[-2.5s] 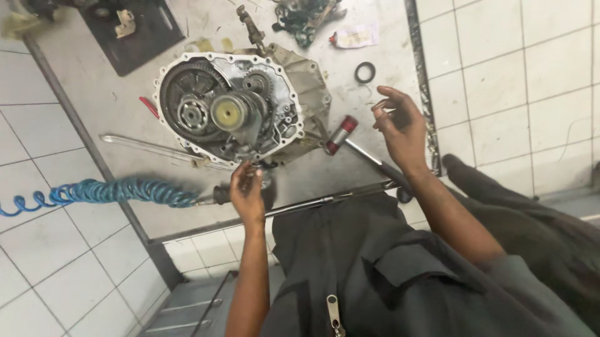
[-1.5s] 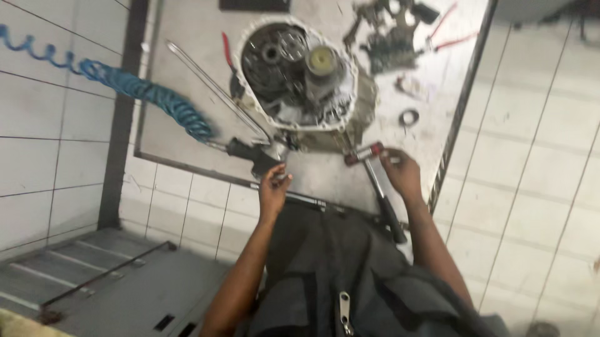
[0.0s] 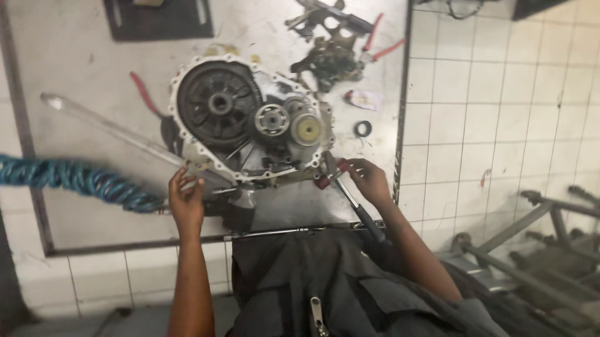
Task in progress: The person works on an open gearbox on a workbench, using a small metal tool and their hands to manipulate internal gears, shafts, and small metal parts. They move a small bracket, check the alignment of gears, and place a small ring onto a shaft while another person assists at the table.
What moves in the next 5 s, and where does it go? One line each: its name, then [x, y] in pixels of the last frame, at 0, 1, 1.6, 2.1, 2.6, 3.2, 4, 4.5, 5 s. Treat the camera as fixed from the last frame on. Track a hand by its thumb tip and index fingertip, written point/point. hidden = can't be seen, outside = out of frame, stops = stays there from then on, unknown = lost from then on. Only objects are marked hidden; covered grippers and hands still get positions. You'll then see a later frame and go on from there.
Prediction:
small dark metal fork bracket: hidden [333, 24] [306, 8] [390, 84] [360, 197] [340, 212] [331, 216] [331, 211] [327, 205]
left hand: [202, 180]/[185, 168] [232, 212]/[210, 201] [220, 212]/[203, 203] [261, 204]/[251, 189] [358, 216]/[343, 186] [321, 209]/[331, 221] [318, 210]/[321, 202] [316, 209]/[316, 198] [311, 197]/[310, 187]
right hand: [349, 169]/[349, 162] [352, 73]/[352, 62] [308, 21]/[306, 15] [386, 68]/[386, 66] [362, 180]/[361, 178] [343, 202]/[342, 198] [336, 208]/[334, 201] [338, 200]/[329, 194] [335, 209]/[330, 192]

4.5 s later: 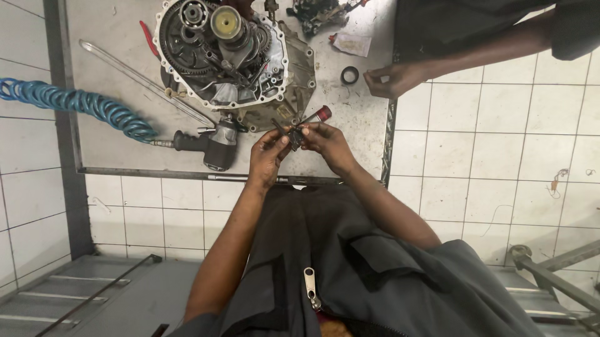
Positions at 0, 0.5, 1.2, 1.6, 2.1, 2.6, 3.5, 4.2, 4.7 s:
small dark metal fork bracket: [293, 136] [290, 130] [292, 121] [284, 115] [282, 113] [278, 105] [269, 96] [260, 81] [271, 57]
left hand: [284, 138]/[286, 129] [282, 129]/[284, 120] [285, 128]/[290, 118] [273, 121]/[282, 116] [269, 107]/[278, 105] [273, 110]/[278, 107] [269, 94]/[267, 87] [265, 90]/[263, 80] [139, 40]/[151, 24]
right hand: [307, 131]/[302, 128] [302, 138]/[300, 123] [297, 128]/[300, 124] [293, 121]/[294, 111] [287, 123]/[288, 109] [288, 107]/[286, 99] [276, 108]/[274, 91] [266, 92]/[263, 74] [278, 73]/[282, 62]

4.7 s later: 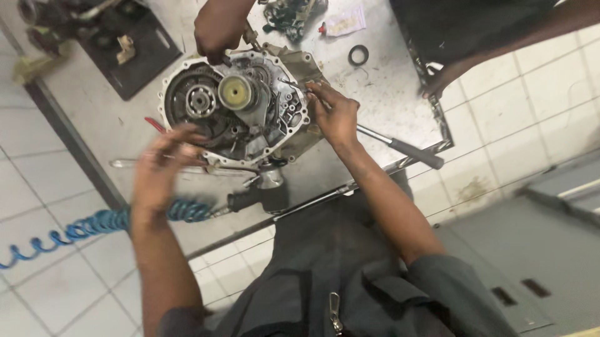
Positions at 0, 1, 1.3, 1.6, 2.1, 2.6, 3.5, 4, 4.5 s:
small dark metal fork bracket: [302, 89] [298, 81] [302, 80] [306, 83] [304, 78] [300, 76] [307, 71] [312, 63] hidden
small steel idler gear on shaft: [260, 78] [260, 78] [270, 77] [274, 76] [276, 75] [278, 75] [277, 70] [283, 63] [287, 58]
left hand: [193, 150]/[192, 129] [243, 74]/[236, 74] [256, 77]/[250, 80] [271, 69]/[265, 78] [277, 64]/[268, 64] [280, 64]/[261, 64] [281, 56]/[264, 71] [287, 51]/[269, 64] [296, 49]/[276, 62]
right hand: [312, 96]/[311, 83] [309, 91]/[304, 77] [310, 92]/[305, 78] [311, 89]/[307, 76] [302, 85]/[302, 74] [315, 89]/[301, 76] [316, 84]/[305, 68] [327, 85]/[316, 67] [311, 84]/[317, 86]

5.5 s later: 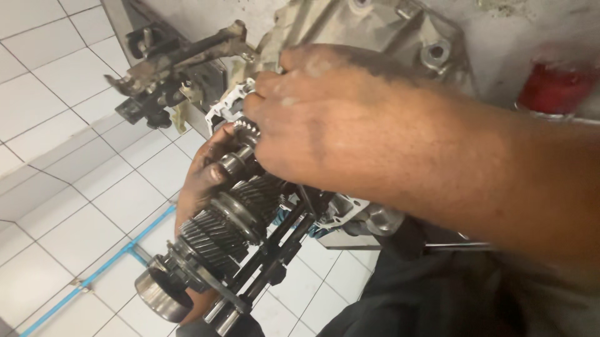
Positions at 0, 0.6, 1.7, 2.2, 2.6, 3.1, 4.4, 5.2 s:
small dark metal fork bracket: hidden hidden [324, 126] [297, 148] [308, 152] [320, 156] [314, 161] [299, 167]
small steel idler gear on shaft: [242, 148] [255, 149] [261, 145] [256, 143] [261, 144] [262, 139] [276, 142] [274, 140]
left hand: [219, 164]/[256, 128] [226, 171]/[259, 136] [228, 161]/[261, 128] [228, 156]/[259, 121] [230, 155]/[257, 121] [224, 157]/[258, 123] [244, 165]/[269, 126] [247, 165]/[263, 133]
right hand: [330, 158]/[305, 149] [339, 130]/[310, 124] [362, 158]/[337, 99] [293, 172]/[298, 138] [311, 169]/[304, 142] [349, 214]/[330, 173] [329, 179]/[318, 150] [314, 192]/[296, 157]

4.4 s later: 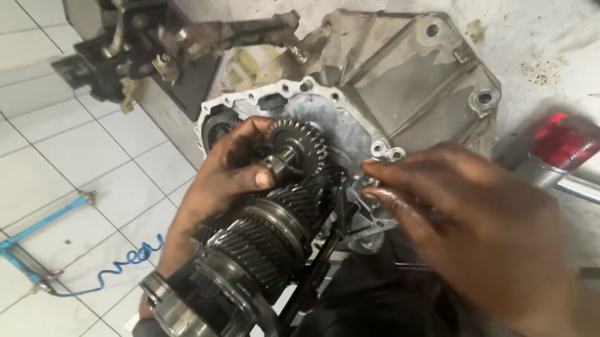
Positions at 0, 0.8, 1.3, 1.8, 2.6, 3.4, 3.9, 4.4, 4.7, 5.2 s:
small dark metal fork bracket: [366, 178] [345, 182] [340, 190] [337, 190] outside hidden hidden [433, 246] [424, 214] [328, 204]
small steel idler gear on shaft: [295, 150] [289, 147] [286, 149] [285, 141] [265, 164] [265, 164] [265, 164] [265, 164] [265, 164] [271, 169]
left hand: [277, 174]/[284, 130] [265, 173]/[274, 137] [264, 175]/[272, 137] [258, 172]/[269, 136] outside outside outside [137, 150]/[139, 118] [265, 227]/[284, 145] [285, 208]/[283, 147]
right hand: [380, 198]/[375, 168] [361, 209]/[345, 172] [355, 211]/[341, 179] [339, 199]/[335, 175] outside outside outside [406, 269]/[412, 197] [406, 221]/[417, 169] [308, 224]/[314, 196]

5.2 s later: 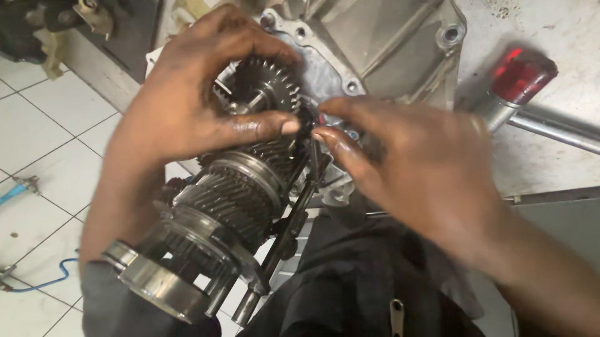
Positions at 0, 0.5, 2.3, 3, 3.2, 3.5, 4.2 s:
small dark metal fork bracket: [337, 129] [308, 120] [346, 152] [342, 164] [343, 156] [338, 150] hidden
small steel idler gear on shaft: [264, 95] [261, 93] [249, 90] stops
left hand: [289, 136]/[284, 62] [287, 133]/[276, 66] [200, 227]/[194, 217] [230, 246]/[248, 221] [240, 231]/[260, 214] [251, 213]/[259, 192] [244, 228]/[275, 231]
right hand: [317, 151]/[321, 122] [303, 136]/[314, 124] [358, 169]/[359, 148] [342, 176]/[344, 148] [334, 167]/[339, 132] [339, 169]/[336, 125] [318, 150]/[306, 109]

